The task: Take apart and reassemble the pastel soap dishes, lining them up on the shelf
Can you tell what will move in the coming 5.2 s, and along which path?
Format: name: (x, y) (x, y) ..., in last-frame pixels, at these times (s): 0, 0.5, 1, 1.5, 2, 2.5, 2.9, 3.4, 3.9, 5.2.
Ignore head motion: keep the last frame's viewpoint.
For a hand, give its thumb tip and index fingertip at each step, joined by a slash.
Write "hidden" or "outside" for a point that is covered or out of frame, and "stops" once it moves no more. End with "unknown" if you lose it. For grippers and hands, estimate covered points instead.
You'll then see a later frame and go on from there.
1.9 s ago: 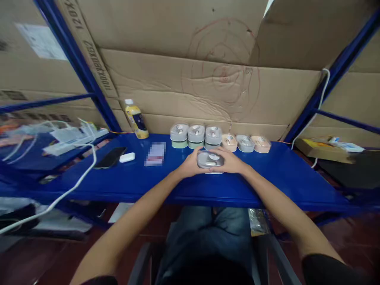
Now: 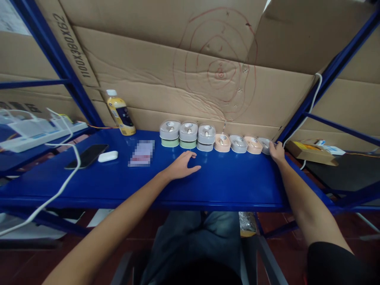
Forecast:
peach soap dish: (222, 142) (222, 142) (222, 157) (203, 168) (204, 160) (196, 144) (204, 161) (205, 163) (205, 163) (267, 136)
clear soap dish lid: hidden hidden hidden (206, 168) (229, 144) (229, 143) (220, 154) (207, 161) (207, 161) hidden
left hand: (200, 167)/(198, 158) (200, 167)/(197, 159) (200, 167)/(197, 159) (201, 182)/(202, 153) (200, 168)/(203, 161) (191, 153)/(192, 148) (201, 170)/(197, 150) (203, 175)/(200, 149) (202, 174)/(199, 149) (199, 163)/(196, 151)
right hand: (271, 142)/(277, 142) (230, 146)/(232, 132) (218, 162)/(224, 152) (204, 184)/(198, 157) (226, 150)/(226, 138) (224, 149)/(226, 136) (216, 165)/(213, 145) (207, 176)/(199, 155) (205, 176)/(199, 156) (261, 141)/(277, 135)

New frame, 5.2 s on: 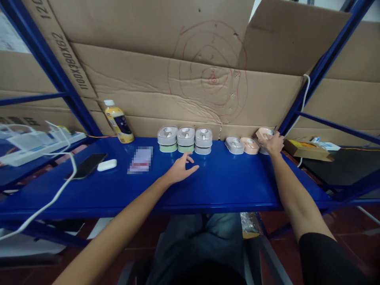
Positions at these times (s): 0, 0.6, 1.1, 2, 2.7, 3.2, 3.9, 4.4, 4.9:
grey soap dish: (264, 149) (260, 149) (248, 150) (252, 151) stops
peach soap dish: (265, 136) (259, 139) (249, 139) (252, 139) stops
grey soap dish: (234, 145) (230, 145) (219, 145) (219, 150) (205, 174) (203, 170) (201, 168) (195, 147) (202, 167)
peach soap dish: (249, 146) (244, 146) (234, 145) (235, 145) (235, 145) (232, 144) (235, 148) stops
clear soap dish lid: hidden hidden hidden hidden hidden hidden (216, 152) (228, 143) (209, 156)
left hand: (198, 167)/(194, 155) (198, 167)/(195, 156) (199, 168)/(195, 156) (198, 168)/(195, 159) (202, 186)/(206, 159) (198, 179)/(202, 158) (200, 177)/(198, 157) (186, 155)/(188, 151) (199, 174)/(196, 153)
right hand: (259, 141)/(274, 135) (257, 139)/(264, 134) (246, 137)/(261, 131) (216, 159)/(221, 147) (230, 159)/(229, 149) (233, 149)/(227, 144) (211, 160)/(210, 145) (223, 142)/(224, 136) (208, 166)/(204, 148)

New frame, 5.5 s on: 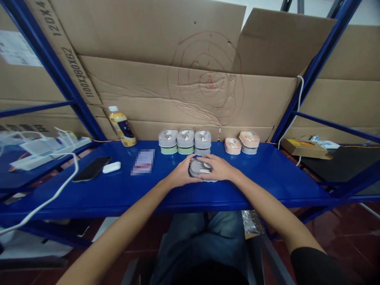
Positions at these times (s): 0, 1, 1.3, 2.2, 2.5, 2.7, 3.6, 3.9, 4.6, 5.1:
grey soap dish: (201, 169) (201, 168) (202, 167) (232, 139) (231, 139) (235, 139) stops
grey soap dish: (202, 138) (202, 138) (202, 138) (202, 138) (202, 138) (202, 138) (200, 163) (200, 166) (201, 166) (196, 154)
clear soap dish lid: hidden hidden hidden hidden hidden hidden hidden (202, 163) (220, 145) (223, 142)
left hand: (202, 181)/(197, 155) (202, 180)/(199, 160) (200, 178)/(197, 158) (196, 167)/(193, 159) (196, 167)/(194, 161) (196, 167)/(194, 161) (193, 168)/(194, 156) (201, 180)/(196, 155) (199, 171)/(200, 167) (191, 162)/(192, 159)
right hand: (199, 178)/(195, 159) (201, 180)/(195, 158) (206, 183)/(200, 156) (227, 141)/(236, 134) (226, 140)/(235, 131) (209, 145)/(215, 129) (213, 176)/(202, 157) (210, 180)/(201, 156) (217, 148)/(217, 144) (221, 143)/(219, 139)

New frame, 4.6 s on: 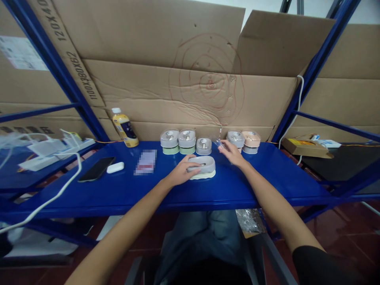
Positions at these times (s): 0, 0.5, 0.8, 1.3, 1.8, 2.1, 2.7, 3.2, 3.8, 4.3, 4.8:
grey soap dish: (202, 165) (198, 154) (203, 167) (202, 166) (204, 167) (205, 170) (202, 169) (203, 167) (217, 150) (217, 145) (217, 145)
grey soap dish: (204, 146) (204, 146) (204, 146) (204, 146) (204, 146) (204, 146) (204, 146) (204, 146) (204, 146) (192, 147) (192, 170)
clear soap dish lid: (221, 145) (223, 142) (209, 156) (203, 163) hidden hidden hidden hidden hidden hidden hidden
left hand: (200, 171)/(201, 167) (193, 162)/(194, 159) (202, 174)/(202, 162) (204, 178)/(196, 151) (205, 180)/(198, 151) (205, 183)/(206, 159) (205, 180)/(204, 158) (201, 175)/(198, 155) (196, 168)/(196, 159) (196, 168)/(196, 160) (203, 179)/(196, 150)
right hand: (218, 148)/(217, 144) (222, 143)/(220, 139) (209, 165)/(206, 149) (203, 176)/(199, 157) (204, 178)/(199, 157) (204, 178)/(198, 160) (204, 180)/(200, 157) (210, 183)/(202, 156) (217, 158)/(221, 146) (203, 158)/(202, 144) (198, 169)/(202, 151)

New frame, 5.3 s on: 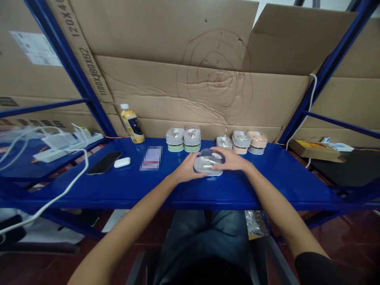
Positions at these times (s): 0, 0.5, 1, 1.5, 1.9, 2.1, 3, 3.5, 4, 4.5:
grey soap dish: (207, 165) (200, 143) (210, 161) (209, 163) (209, 160) (209, 160) (209, 159) (209, 156) (208, 144) (209, 144)
clear soap dish lid: (211, 157) (229, 141) (224, 144) (210, 160) hidden hidden hidden hidden hidden hidden
left hand: (207, 176)/(205, 154) (193, 152)/(195, 149) (205, 168)/(206, 162) (207, 173)/(201, 151) (200, 164)/(198, 151) (199, 163)/(199, 154) (204, 166)/(203, 152) (201, 162)/(201, 151) (198, 159)/(197, 150) (193, 156)/(191, 150)
right hand: (213, 170)/(209, 149) (224, 143)/(229, 134) (222, 149)/(221, 136) (210, 173)/(204, 153) (208, 172)/(206, 150) (209, 174)/(207, 152) (205, 170)/(209, 151) (214, 167)/(212, 151) (205, 148)/(206, 136) (198, 144)/(197, 129)

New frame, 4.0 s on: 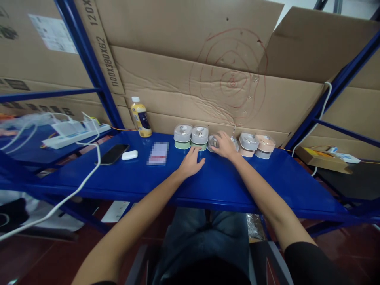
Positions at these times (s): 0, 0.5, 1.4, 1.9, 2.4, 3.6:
grey soap dish: (200, 135) (202, 134) (214, 164) (214, 164) (203, 143) (215, 163)
clear soap dish lid: hidden hidden (214, 162) (227, 149) (234, 140) (215, 160)
left hand: (204, 158)/(203, 149) (199, 154)/(197, 149) (211, 178)/(209, 153) (212, 176)/(210, 151) (199, 150)/(200, 147) (213, 176)/(206, 146)
right hand: (211, 147)/(213, 135) (204, 143)/(204, 128) (215, 176)/(212, 156) (226, 151)/(224, 148) (237, 139)/(232, 140) (214, 171)/(211, 155)

